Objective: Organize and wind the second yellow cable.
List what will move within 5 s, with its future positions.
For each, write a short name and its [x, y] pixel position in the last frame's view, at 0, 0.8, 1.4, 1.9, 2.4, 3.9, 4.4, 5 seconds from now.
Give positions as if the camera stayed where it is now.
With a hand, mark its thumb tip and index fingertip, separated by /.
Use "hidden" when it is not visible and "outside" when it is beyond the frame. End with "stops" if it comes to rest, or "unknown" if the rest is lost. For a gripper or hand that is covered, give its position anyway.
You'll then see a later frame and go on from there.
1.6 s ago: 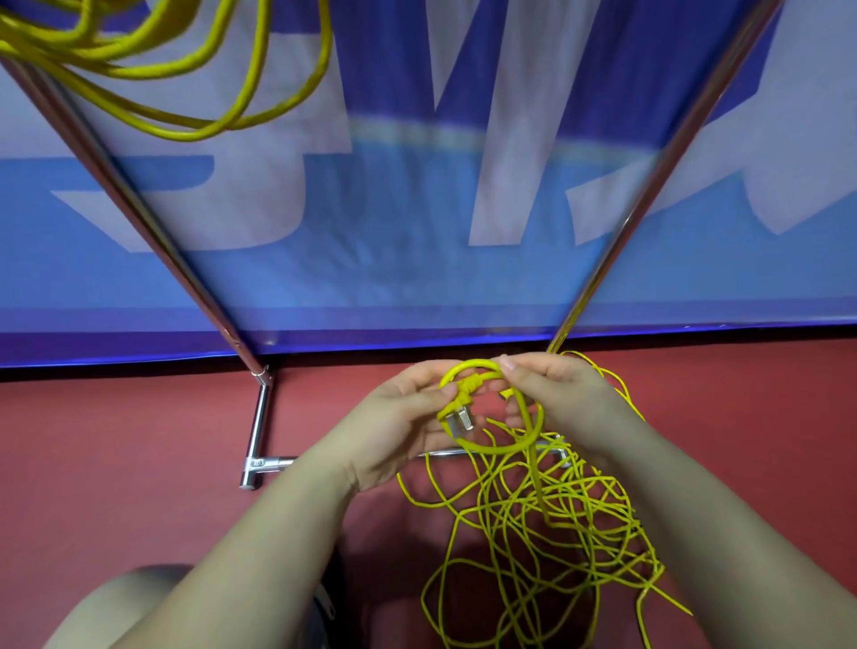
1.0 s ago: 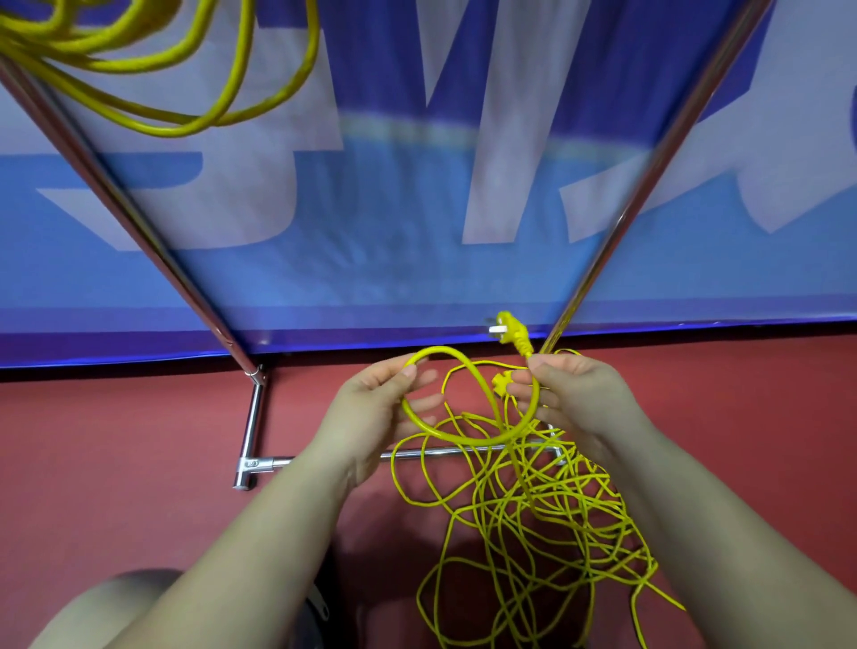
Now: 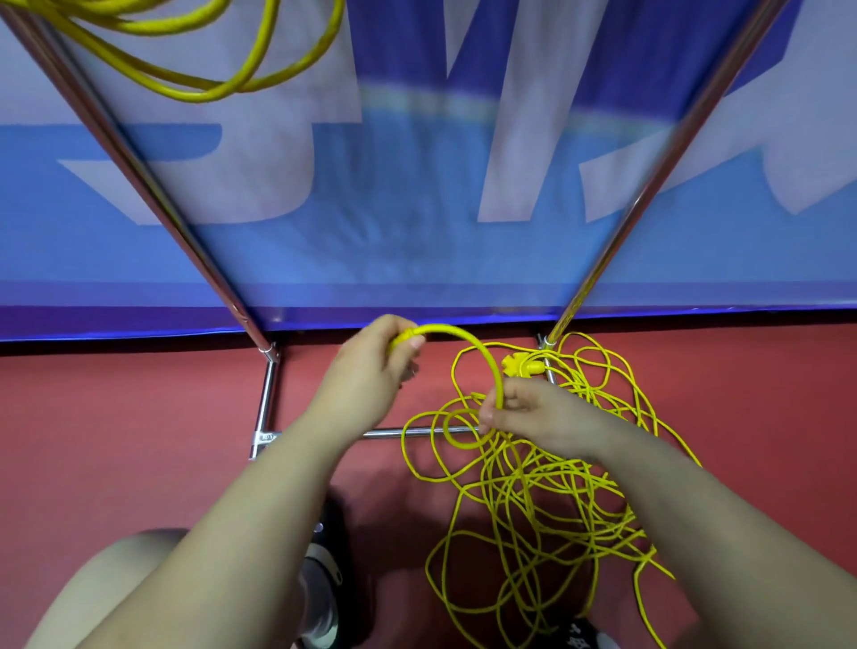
long yellow extension cable: [536, 476] [531, 483] [576, 579] [572, 575] [514, 600] [525, 623] [528, 642] [532, 609]
left hand: [419, 334]/[421, 344] [442, 359]/[449, 361] [321, 381]/[329, 382] [352, 553]/[367, 481] [369, 456]/[372, 454] [344, 508]/[318, 477] [319, 453]/[328, 474] [417, 538]/[427, 555]
right hand: [477, 415]/[478, 417] [467, 392]/[476, 427] [453, 464]/[433, 447] [376, 474]/[372, 458] [392, 501]/[388, 484] [463, 535]/[449, 525] [461, 532]/[483, 551] [480, 469]/[472, 450]

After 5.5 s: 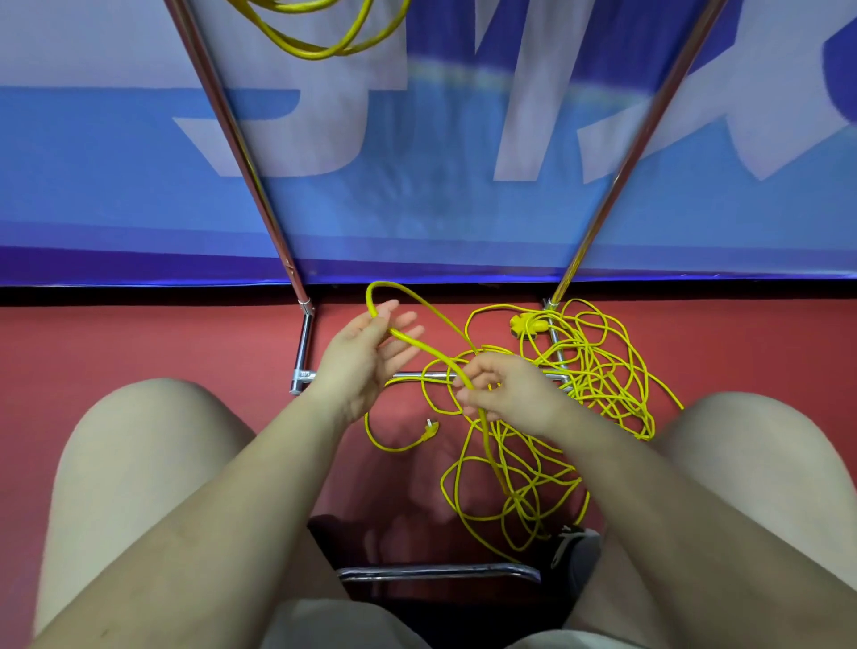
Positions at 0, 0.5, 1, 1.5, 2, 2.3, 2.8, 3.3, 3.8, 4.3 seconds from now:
long yellow extension cable: [525, 439] [526, 434] [547, 382] [524, 423] [540, 450] [521, 414] [547, 453] [542, 430] [540, 351] [523, 413]
left hand: [388, 305]/[403, 301] [490, 434]/[486, 405] [419, 325]/[418, 327] [485, 373]/[498, 388] [423, 326]/[427, 317] [462, 353]/[478, 351] [443, 322]/[457, 323] [436, 273]/[454, 265] [471, 269]/[483, 262] [430, 271]/[439, 263]
right hand: [457, 393]/[454, 387] [484, 352]/[489, 348] [447, 412]/[443, 404] [500, 330]/[502, 318] [463, 411]/[462, 392] [490, 340]/[487, 332] [468, 405]/[459, 386] [490, 336]/[482, 323] [507, 210]/[505, 203] [453, 347]/[451, 334]

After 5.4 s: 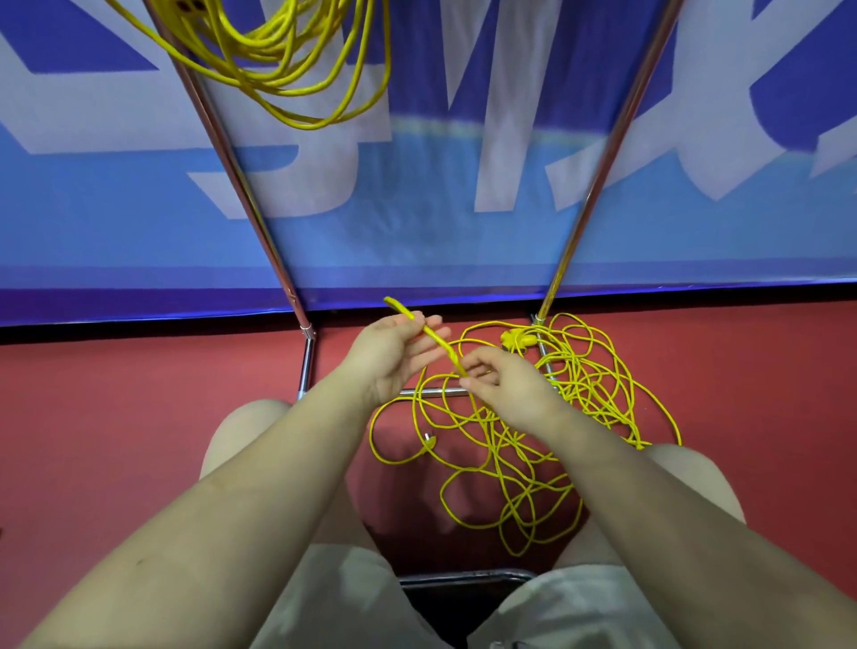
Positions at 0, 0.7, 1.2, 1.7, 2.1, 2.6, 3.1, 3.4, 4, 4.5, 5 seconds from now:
long yellow extension cable: [506, 435] [508, 426] [506, 453] [500, 423] [496, 448] [497, 429] [504, 394] [501, 392] [490, 438] [491, 459] [498, 458]
left hand: [423, 318]/[429, 314] [452, 371]/[451, 364] [383, 311]/[386, 306] [454, 379]/[453, 368] [396, 324]/[397, 325] [455, 391]/[469, 393] [392, 356]/[392, 347] [382, 338]/[386, 333] [422, 377]/[431, 371] [397, 351]/[407, 334] [431, 386]/[440, 380]
right hand: [458, 378]/[457, 364] [467, 343]/[460, 345] [464, 404]/[463, 389] [483, 314]/[478, 315] [457, 412]/[452, 405] [482, 321]/[478, 321] [438, 426]/[435, 412] [431, 428]/[436, 416] [451, 360]/[449, 343] [449, 392]/[446, 385] [462, 372]/[458, 362]

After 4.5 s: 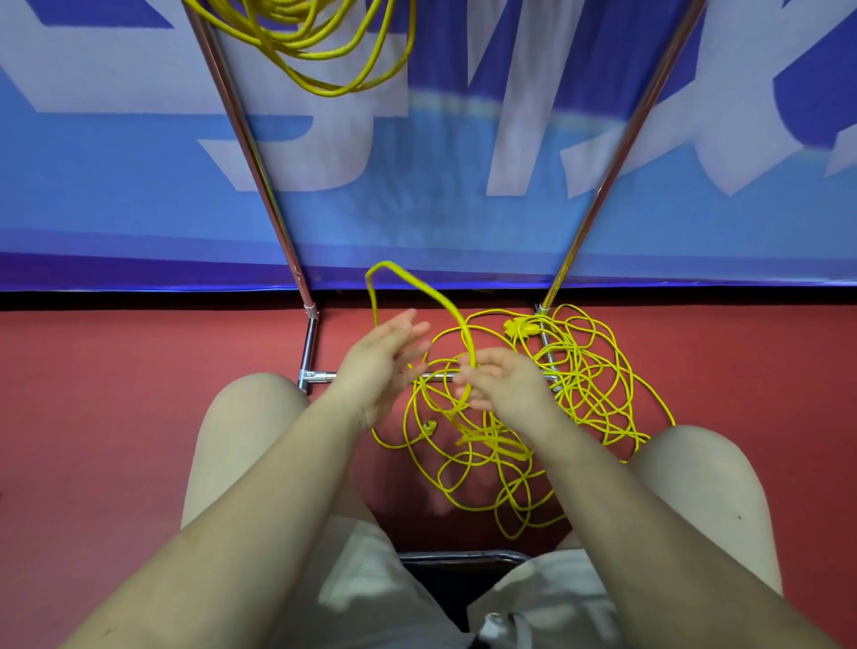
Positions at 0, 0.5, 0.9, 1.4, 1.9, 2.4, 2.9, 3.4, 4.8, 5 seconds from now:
long yellow extension cable: [498, 435] [505, 435] [521, 381] [505, 421] [507, 408] [513, 402] [493, 438] [512, 413] [501, 439] [499, 437]
left hand: [408, 325]/[419, 310] [441, 362]/[451, 356] [428, 319]/[437, 311] [419, 316]/[432, 309] [423, 355]/[433, 363] [447, 370]/[451, 376] [406, 309]/[415, 310] [457, 365]/[468, 374] [423, 323]/[431, 321] [424, 315]/[435, 308]
right hand: [459, 368]/[457, 361] [473, 348]/[468, 339] [472, 398]/[467, 397] [477, 356]/[471, 358] [544, 315]/[541, 313] [561, 273]/[550, 275] [458, 393]/[454, 384] [502, 287]/[494, 294] [461, 395]/[464, 368] [477, 382]/[477, 366]

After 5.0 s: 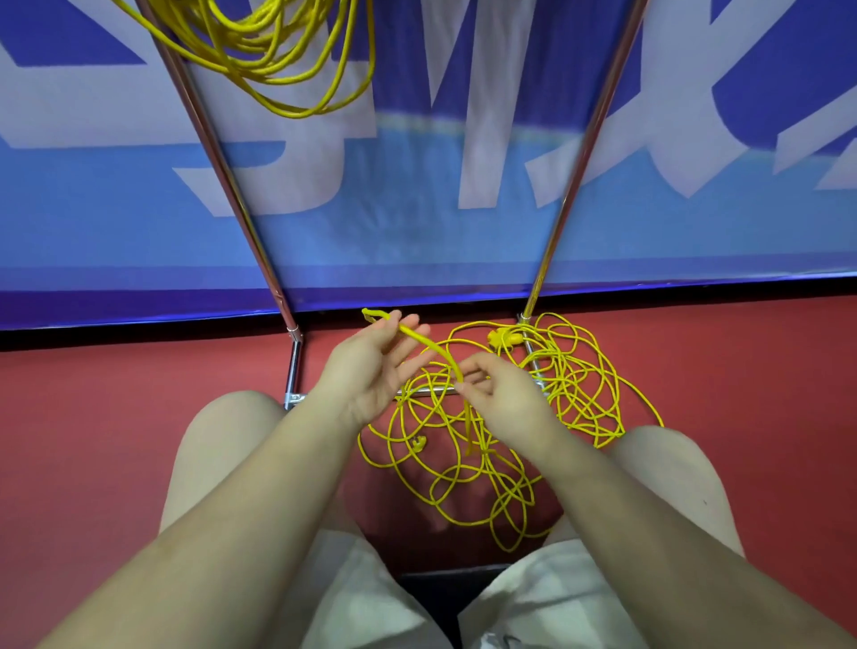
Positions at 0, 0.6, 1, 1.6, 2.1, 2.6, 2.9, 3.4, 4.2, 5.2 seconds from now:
long yellow extension cable: [479, 435] [487, 419] [477, 434] [488, 418] [478, 445] [478, 424] [485, 414] [476, 430] [487, 413] [481, 412]
left hand: [398, 319]/[408, 311] [426, 352]/[445, 359] [388, 311]/[402, 304] [449, 367]/[467, 362] [382, 317]/[393, 312] [404, 317]/[417, 310] [442, 369]/[453, 381] [382, 311]/[389, 314] [427, 355]/[440, 356] [439, 362]/[443, 358]
right hand: [454, 382]/[454, 367] [492, 287]/[489, 288] [453, 404]/[447, 390] [498, 289]/[497, 290] [447, 406]/[441, 393] [444, 354]/[448, 337] [482, 308]/[489, 298] [445, 394]/[438, 382] [478, 298]/[476, 291] [480, 275]/[478, 281]

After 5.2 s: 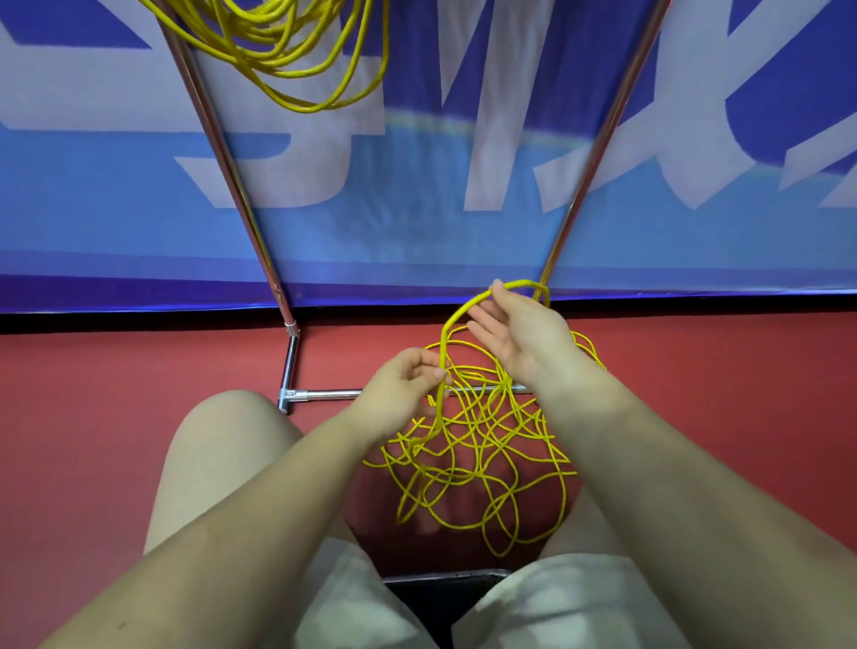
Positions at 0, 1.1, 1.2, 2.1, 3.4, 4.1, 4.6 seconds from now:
long yellow extension cable: [482, 422] [479, 428] [475, 437] [494, 406] [461, 421] [483, 408] [470, 418]
left hand: [441, 369]/[446, 365] [427, 366]/[434, 365] [417, 351]/[421, 355] [457, 359]/[469, 363] [379, 290]/[391, 291] [424, 349]/[436, 353] [382, 293]/[391, 293]
right hand: [486, 283]/[484, 288] [470, 332]/[465, 328] [442, 375]/[442, 364] [511, 298]/[511, 297] [442, 375]/[438, 353] [477, 293]/[470, 292] [470, 375]/[461, 360]

